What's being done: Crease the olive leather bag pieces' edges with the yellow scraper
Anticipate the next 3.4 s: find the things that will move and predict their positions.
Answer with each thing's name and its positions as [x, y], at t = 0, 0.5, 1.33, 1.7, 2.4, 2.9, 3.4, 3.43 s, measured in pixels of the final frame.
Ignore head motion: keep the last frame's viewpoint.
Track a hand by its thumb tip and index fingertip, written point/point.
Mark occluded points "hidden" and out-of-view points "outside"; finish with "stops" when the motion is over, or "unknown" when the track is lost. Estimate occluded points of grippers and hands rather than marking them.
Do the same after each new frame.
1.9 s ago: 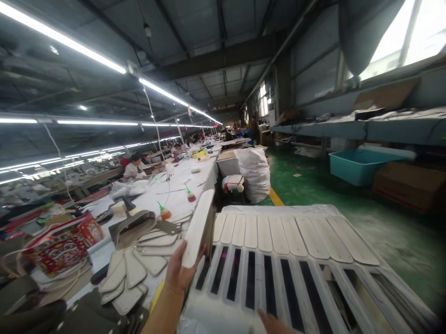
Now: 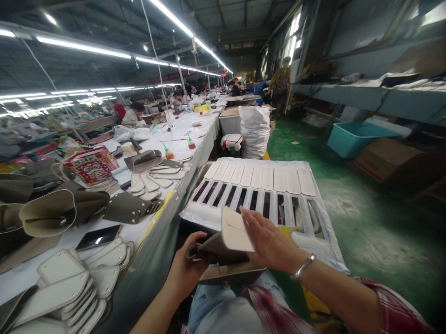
olive leather insert with cream base: [229, 238] [211, 259] [203, 262] [208, 264] [206, 261] [224, 260] [228, 257] [228, 257]
olive leather bag shell with handle: [231, 273] [215, 281] [200, 283] [202, 282] [202, 254] [215, 254] stops
left hand: [213, 257]/[211, 240] [194, 275]/[197, 264] [179, 263]/[180, 257] [177, 261]/[181, 252] [207, 289]/[208, 274] [208, 293]/[218, 265] [215, 287]/[234, 253] [215, 287]/[234, 253]
right hand: [249, 248]/[241, 210] [234, 260]/[216, 232] [222, 273]/[205, 249] [228, 280]/[210, 253] [217, 282]/[206, 250] [266, 258]/[253, 250] [255, 253]/[248, 249] [255, 251]/[248, 248]

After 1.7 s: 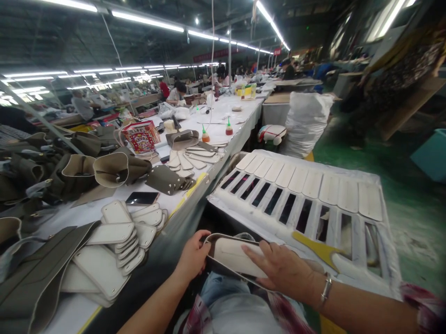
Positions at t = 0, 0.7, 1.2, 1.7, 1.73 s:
olive leather insert with cream base: [238, 257] [236, 253] [255, 258] [260, 257] [261, 257]
olive leather bag shell with handle: [231, 273] [234, 245] [246, 249] stops
left hand: [207, 243]/[211, 235] [234, 280]/[236, 266] [236, 284]/[248, 261] [244, 282]/[270, 256] [243, 282]/[270, 256]
right hand: [258, 280]/[243, 247] [247, 279]/[237, 242] [309, 275]/[290, 260] [294, 265]/[283, 257] [294, 263]/[283, 255]

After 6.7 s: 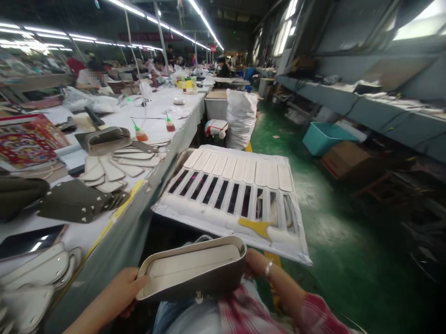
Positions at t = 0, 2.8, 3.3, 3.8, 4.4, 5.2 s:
olive leather bag shell with handle: [197, 282] [194, 286] [198, 281] [201, 259] stops
left hand: [153, 274]/[144, 290] [139, 264]/[142, 289] [148, 268]/[143, 289] [144, 260]/[146, 283] [148, 268]/[142, 285] [153, 265]/[143, 282]

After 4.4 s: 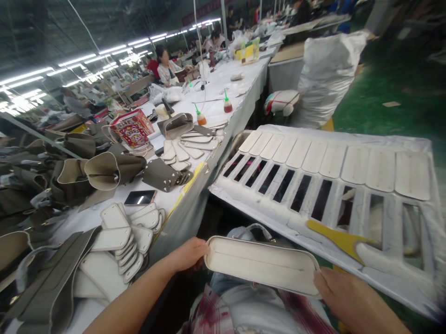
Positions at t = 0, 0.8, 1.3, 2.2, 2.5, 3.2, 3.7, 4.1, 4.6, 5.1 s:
olive leather insert with cream base: [261, 264] [263, 262] [253, 266] [248, 262] [246, 259] [245, 259] [256, 268] [253, 261] [261, 273] [264, 277]
olive leather bag shell with handle: [261, 258] [263, 257] [253, 261] [248, 250] [246, 248] [246, 248] [257, 257] [253, 251] [266, 259] [268, 263]
left hand: [211, 247]/[205, 259] [215, 246]/[206, 257] [216, 252]/[208, 261] [297, 303]/[311, 279] [291, 301]/[304, 277] [305, 325]/[313, 277] [209, 251]/[203, 247] [211, 246]/[206, 245] [277, 258]/[289, 256] [271, 262]/[283, 262]
right hand: [332, 285]/[323, 292] [308, 265]/[320, 290] [319, 278]/[332, 295] [319, 274]/[332, 293] [314, 270]/[325, 286] [306, 268]/[327, 283] [304, 274]/[325, 286] [304, 269]/[328, 285] [303, 259]/[293, 258] [304, 267]/[294, 267]

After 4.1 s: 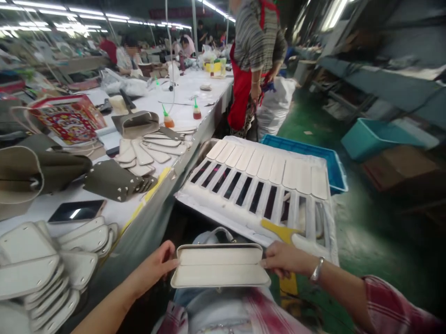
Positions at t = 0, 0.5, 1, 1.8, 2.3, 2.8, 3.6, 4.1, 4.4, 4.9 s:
olive leather insert with cream base: [220, 265] [227, 276] [229, 279] [231, 275] [219, 274] [219, 272] [215, 277] [218, 273] [217, 272] [213, 266]
olive leather bag shell with handle: [220, 255] [231, 261] [233, 264] [231, 258] [216, 256] [210, 252] [219, 261] [219, 256] [219, 255] [215, 250]
left hand: [177, 258]/[171, 258] [240, 259]/[250, 255] [235, 263]/[244, 261] [220, 263]/[231, 254] [190, 265]/[206, 254] [181, 266]/[196, 255] [241, 293]/[241, 296] [242, 285]/[241, 285] [242, 283]/[240, 285] [239, 278]/[238, 278]
right hand: [260, 263]/[276, 273] [259, 255]/[252, 255] [260, 261]/[253, 263] [241, 256]/[235, 254] [213, 254]/[207, 257] [217, 252]/[216, 257] [268, 294]/[265, 293] [265, 283]/[273, 285] [256, 287]/[255, 311] [248, 275]/[242, 292]

